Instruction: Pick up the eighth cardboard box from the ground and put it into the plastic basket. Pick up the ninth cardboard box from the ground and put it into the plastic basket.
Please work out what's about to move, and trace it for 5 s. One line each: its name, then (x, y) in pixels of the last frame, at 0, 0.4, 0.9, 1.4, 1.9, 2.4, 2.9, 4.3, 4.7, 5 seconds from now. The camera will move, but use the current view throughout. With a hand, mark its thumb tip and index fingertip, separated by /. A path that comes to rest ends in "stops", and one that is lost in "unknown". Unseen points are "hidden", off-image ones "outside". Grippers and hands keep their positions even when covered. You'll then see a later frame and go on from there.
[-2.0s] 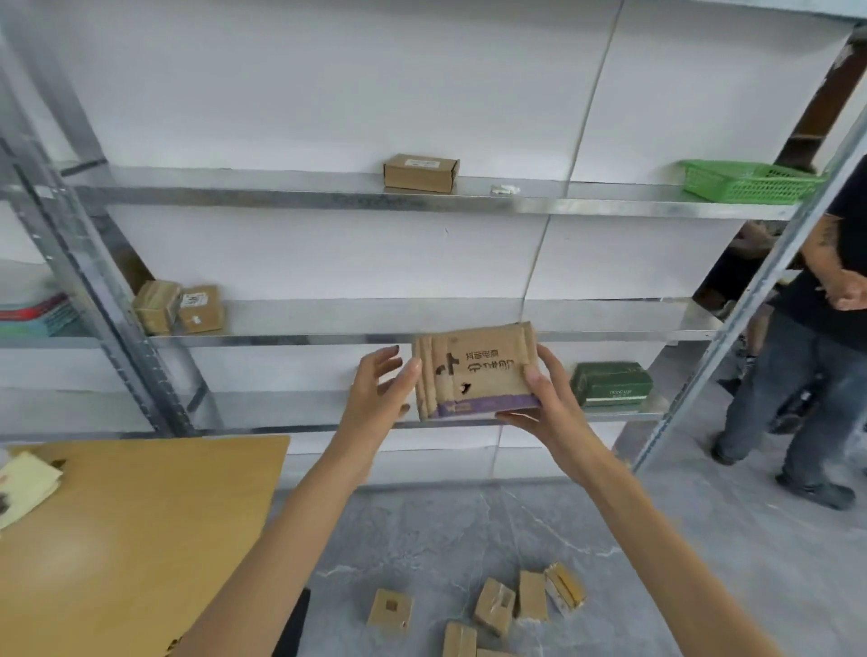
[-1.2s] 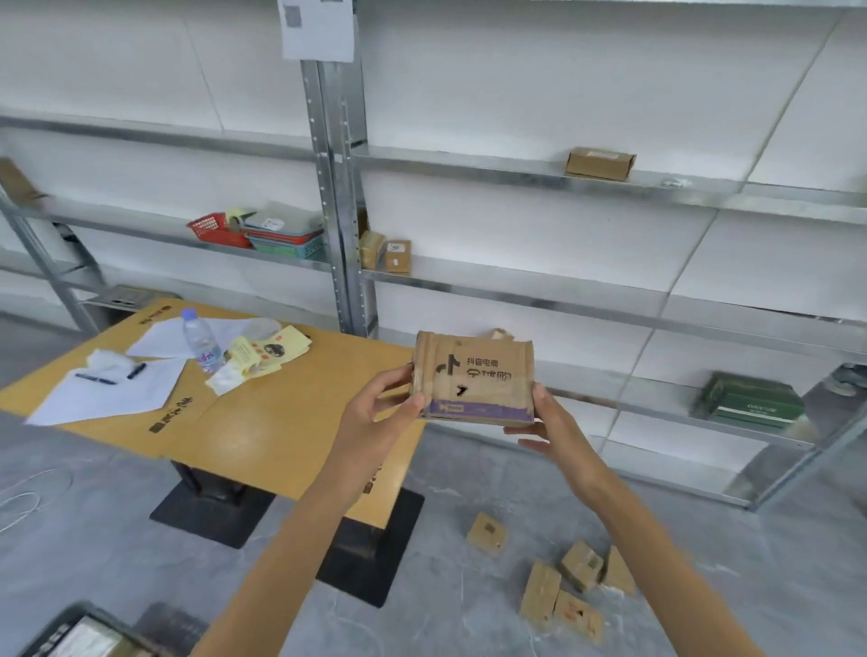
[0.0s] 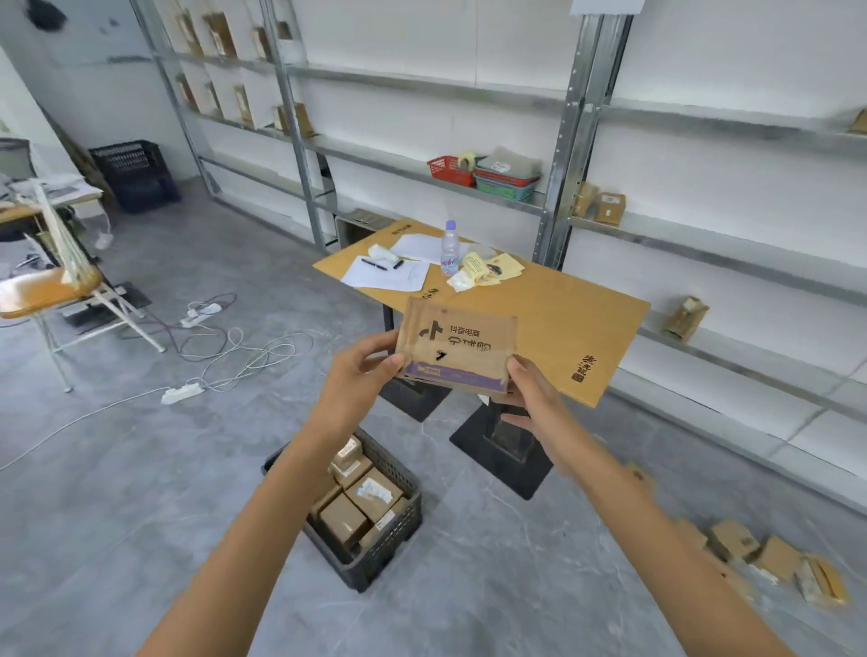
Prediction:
cardboard box with purple stripe: (457, 347) (303, 362) (334, 358) (347, 405) (370, 469) (374, 474) (368, 450) hidden hidden hidden
left hand: (401, 356)/(409, 335) (243, 363)/(259, 348) (293, 352)/(301, 346) (325, 389)/(328, 389) (347, 468)/(351, 468) (353, 471)/(356, 469) (352, 434)/(361, 435) (520, 237)/(541, 234) (671, 315)/(700, 314) (728, 326)/(760, 326)
right hand: (508, 357)/(498, 352) (325, 383)/(346, 375) (349, 371)/(362, 371) (356, 416)/(361, 420) (372, 477)/(379, 484) (379, 481)/(383, 486) (381, 459)/(375, 458) (597, 316)/(600, 313) outside outside

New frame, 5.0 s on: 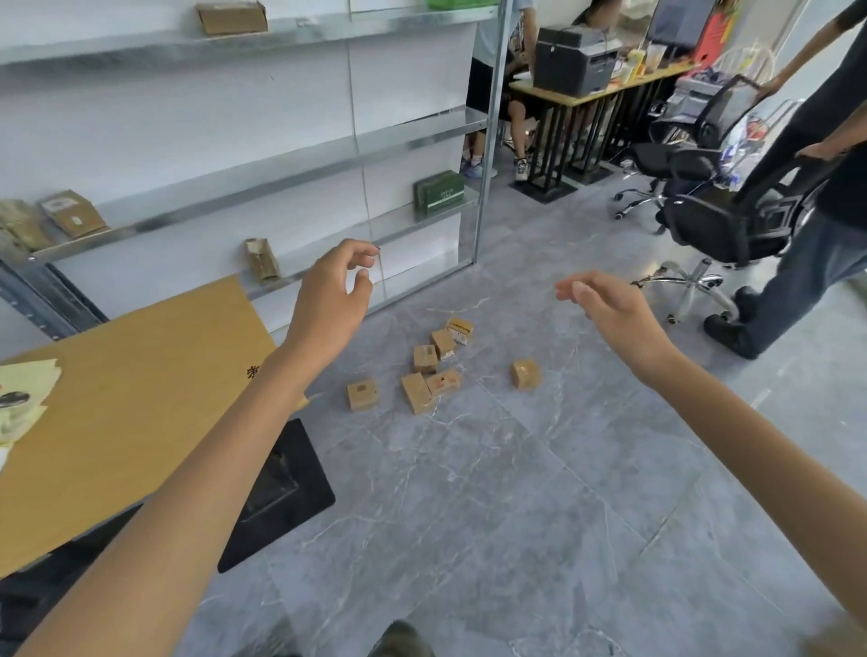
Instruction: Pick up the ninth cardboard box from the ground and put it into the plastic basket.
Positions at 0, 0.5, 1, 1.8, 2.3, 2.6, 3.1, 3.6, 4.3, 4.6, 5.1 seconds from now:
long taped cardboard box with white label: (417, 393) (417, 393) (417, 393) (416, 391) (413, 357) (409, 263) (407, 103) (416, 85) (422, 61) (406, 70) (387, 79)
left hand: (362, 271)/(378, 251) (360, 224)/(370, 213) (378, 219)/(385, 214) (416, 393)/(409, 393) (408, 354)/(403, 355) (405, 257)/(397, 257) (404, 95)/(393, 102) (395, 49)/(403, 62) (385, 32)/(397, 44) (365, 56)/(371, 61) (350, 67)/(353, 69)
right hand: (575, 285)/(556, 288) (495, 235)/(485, 239) (463, 232)/(457, 238) (432, 389)/(432, 394) (425, 357)/(427, 353) (424, 261)/(427, 258) (424, 103)/(431, 99) (433, 93)/(435, 62) (450, 49)/(445, 46) (432, 46)/(429, 42) (421, 57)/(417, 55)

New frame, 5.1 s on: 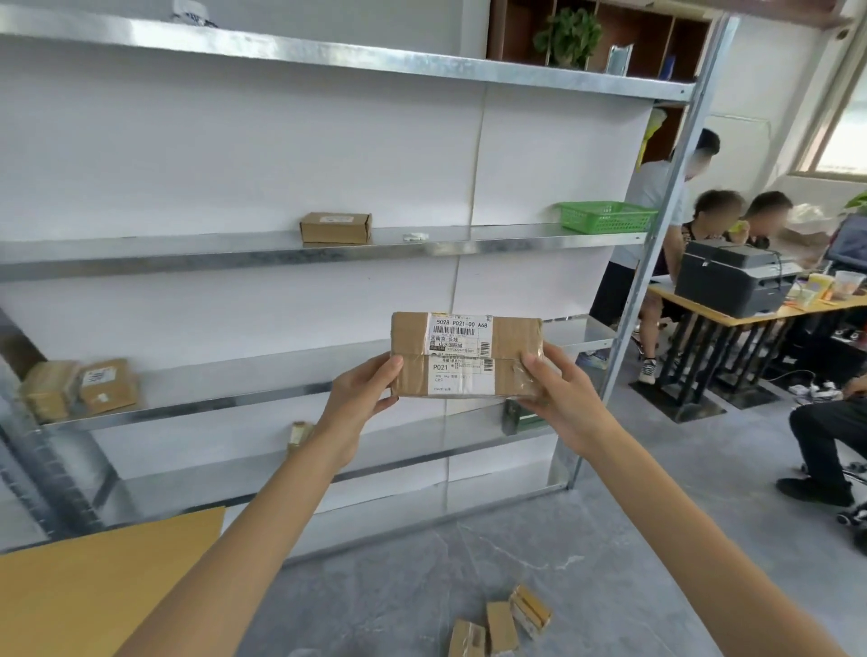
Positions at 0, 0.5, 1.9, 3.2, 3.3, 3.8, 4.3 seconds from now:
long taped cardboard box with white label: (466, 355) (438, 526) hidden hidden hidden hidden outside
left hand: (398, 358)/(406, 353) (326, 545)/(328, 519) unknown
right hand: (522, 357)/(519, 340) (503, 486)/(488, 458) unknown

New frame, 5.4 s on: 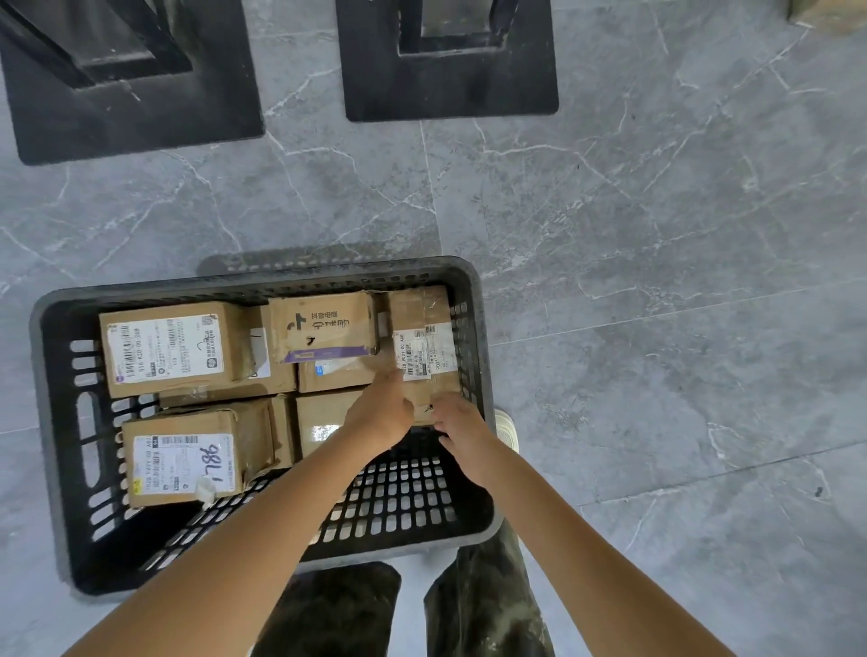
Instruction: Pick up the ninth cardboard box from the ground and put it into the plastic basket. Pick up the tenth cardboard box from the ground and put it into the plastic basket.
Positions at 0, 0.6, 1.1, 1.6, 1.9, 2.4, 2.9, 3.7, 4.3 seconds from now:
long taped cardboard box with white label: (424, 352) (440, 408) (440, 408) hidden hidden hidden hidden hidden hidden

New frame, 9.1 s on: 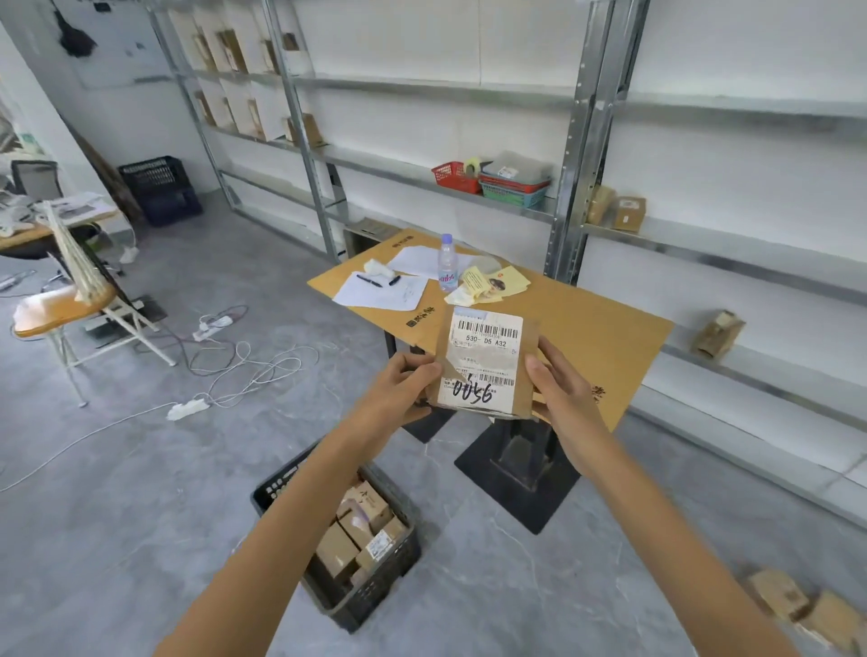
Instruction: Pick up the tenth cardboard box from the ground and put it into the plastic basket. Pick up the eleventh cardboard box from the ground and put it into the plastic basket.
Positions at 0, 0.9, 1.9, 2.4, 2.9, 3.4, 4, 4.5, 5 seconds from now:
small cardboard box marked 9500: (486, 360) (297, 352) (327, 531) (326, 530) (319, 517) (319, 517) hidden hidden hidden
left hand: (438, 363)/(434, 370) (273, 346)/(275, 351) (312, 530)/(323, 519) (310, 538)/(318, 514) (307, 495)/(319, 483) (347, 354)/(362, 340) (466, 348)/(497, 334) (668, 434)/(704, 421) (711, 409)/(729, 398)
right hand: (523, 359)/(531, 329) (304, 367)/(340, 353) (326, 541)/(339, 536) (323, 545)/(339, 534) (342, 505)/(350, 499) (358, 372)/(360, 371) (529, 449)/(527, 436) outside outside

